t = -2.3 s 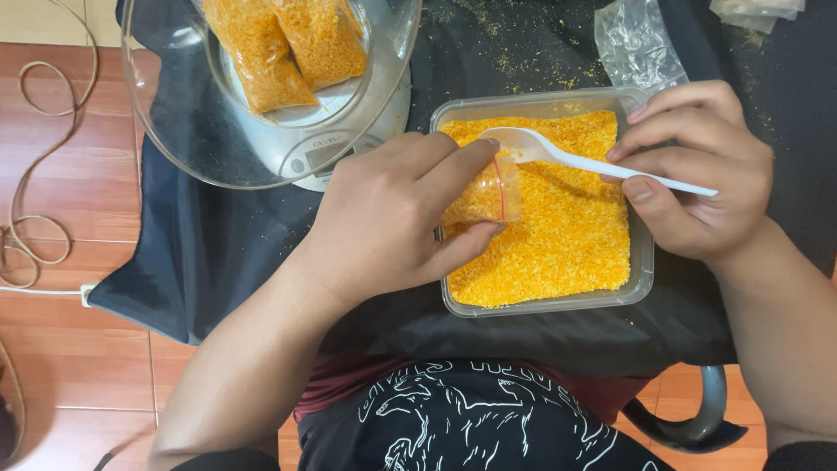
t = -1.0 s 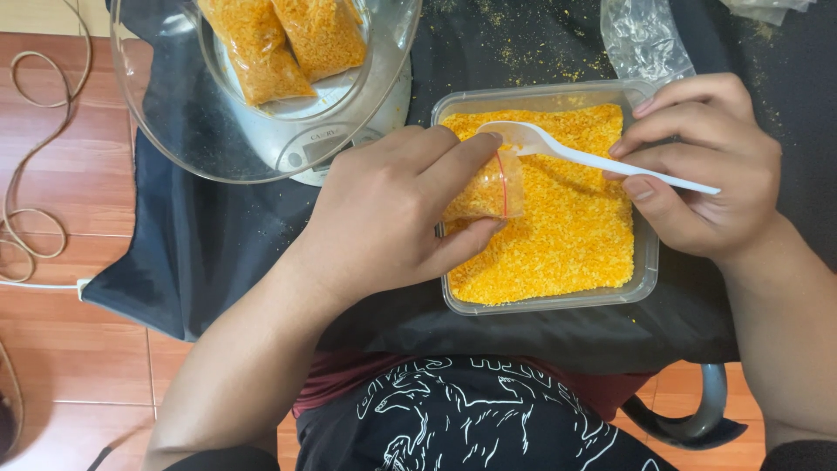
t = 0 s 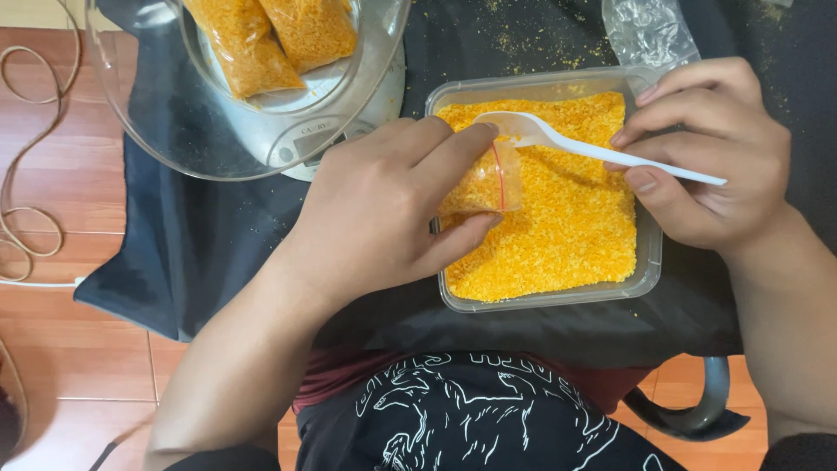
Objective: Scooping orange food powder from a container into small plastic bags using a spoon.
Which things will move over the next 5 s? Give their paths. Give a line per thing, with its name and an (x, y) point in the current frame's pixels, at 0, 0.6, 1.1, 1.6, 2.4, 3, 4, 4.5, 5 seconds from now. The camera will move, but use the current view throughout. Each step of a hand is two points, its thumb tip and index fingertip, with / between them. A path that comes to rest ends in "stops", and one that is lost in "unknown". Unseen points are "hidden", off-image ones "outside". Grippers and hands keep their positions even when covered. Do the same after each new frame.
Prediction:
white plastic spoon: (591, 152) (591, 151) (606, 144) (640, 128) (603, 165) (597, 169) (629, 161) (668, 154) (677, 151)
left hand: (492, 210)/(483, 136) (498, 210)/(485, 135) (497, 211)/(485, 138) (493, 209)/(485, 140) (495, 211)/(486, 138) (495, 209)/(485, 133) (489, 212)/(487, 141) (507, 228)/(491, 138) (511, 206)/(493, 135)
right hand: (638, 168)/(620, 158) (639, 168)/(622, 161) (651, 166)/(625, 155) (691, 142)/(673, 130) (653, 171)/(614, 159) (641, 178)/(617, 167) (682, 156)/(653, 149) (737, 145)/(701, 154) (763, 151)/(707, 150)

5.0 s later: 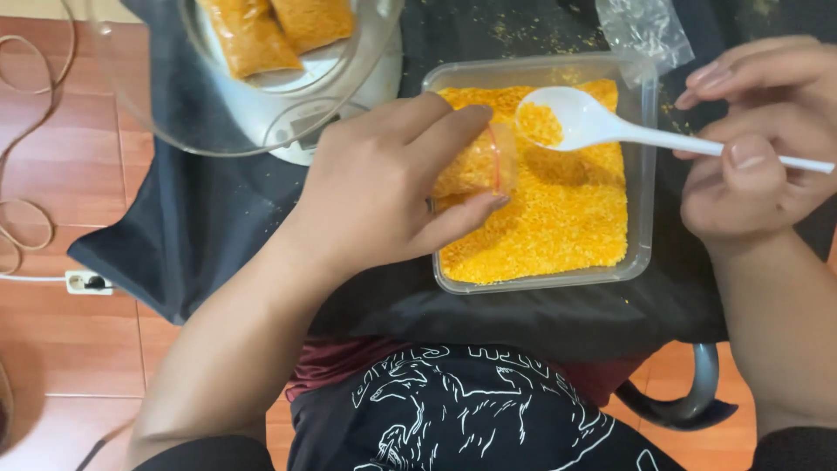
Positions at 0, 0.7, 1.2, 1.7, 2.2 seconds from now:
white plastic spoon: (660, 139) (653, 138) (600, 155) stops
right hand: (743, 135)/(690, 138) (726, 139)/(683, 137) (645, 153)/(612, 156) (643, 141)/(617, 149) (641, 143)/(615, 149)

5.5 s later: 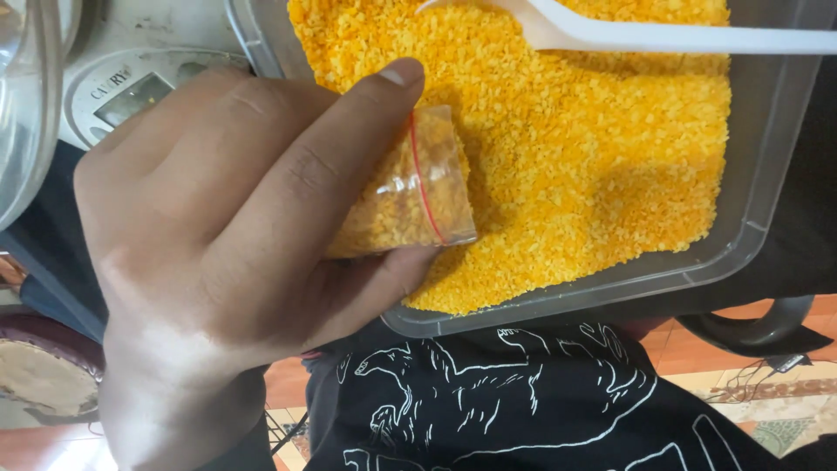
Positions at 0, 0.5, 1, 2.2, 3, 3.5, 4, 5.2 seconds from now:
white plastic spoon: (654, 38) (654, 38) (654, 38) outside outside outside outside outside
small zip bag of orange powder: (399, 196) (393, 197) (376, 218) (363, 216) (411, 180) (406, 190) (400, 204) (399, 181)
left hand: (445, 232)/(390, 83) (432, 234)/(385, 79) (398, 246)/(337, 144) (400, 286)/(372, 109) (447, 223)/(416, 56) (452, 232)/(416, 66) (475, 254)/(419, 87) (467, 220)/(421, 70)

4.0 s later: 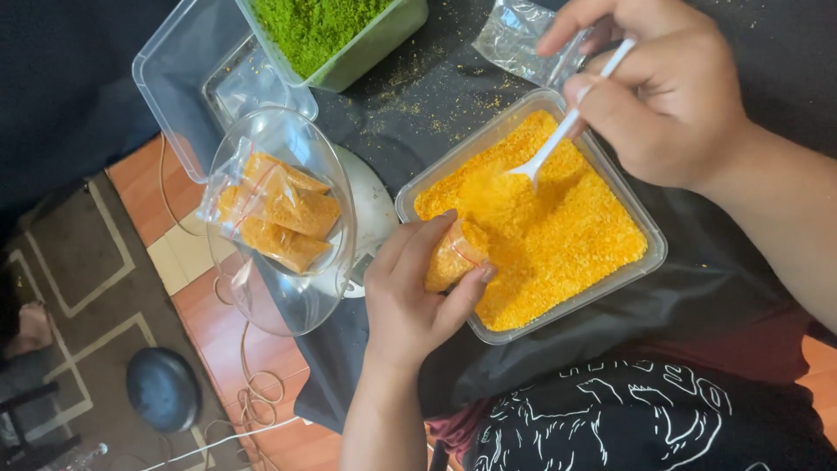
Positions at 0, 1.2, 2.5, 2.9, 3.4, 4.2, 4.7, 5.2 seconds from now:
white plastic spoon: (556, 136) (547, 160) (580, 137) (562, 152) (552, 156) (575, 139) (573, 144) (584, 138)
left hand: (487, 266)/(451, 220) (480, 255)/(450, 216) (473, 250)/(449, 213) stops
right hand: (572, 79)/(561, 124) (549, 117)/(579, 145) (615, 81)/(601, 112) (592, 91)/(598, 121) (577, 100)/(583, 128) (604, 92)/(602, 124) (607, 101)/(601, 123) (629, 88)/(603, 110)

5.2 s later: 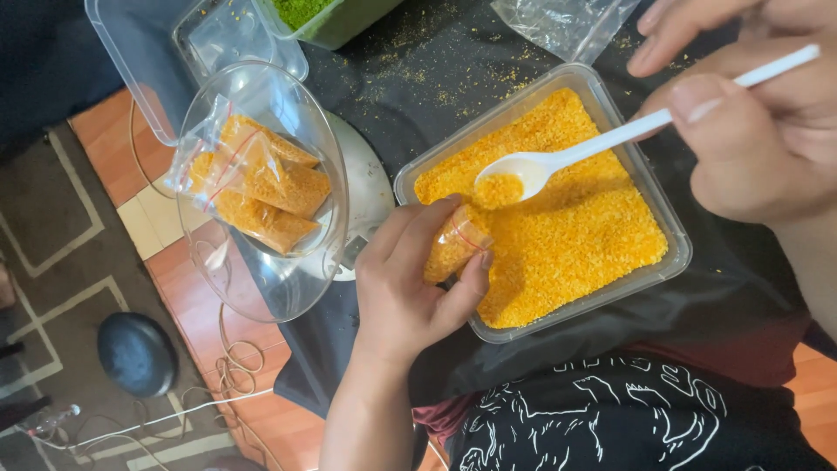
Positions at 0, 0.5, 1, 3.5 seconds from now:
white plastic spoon: (623, 133) (637, 161) (604, 160) (435, 363)
small zip bag of orange powder: (456, 242) (456, 243) (456, 246) outside
left hand: (480, 250)/(454, 206) (479, 250)/(454, 206) (480, 253)/(453, 210) outside
right hand: (680, 78)/(641, 101) (706, 110)/(658, 134) (657, 104)/(628, 133) outside/(624, 374)

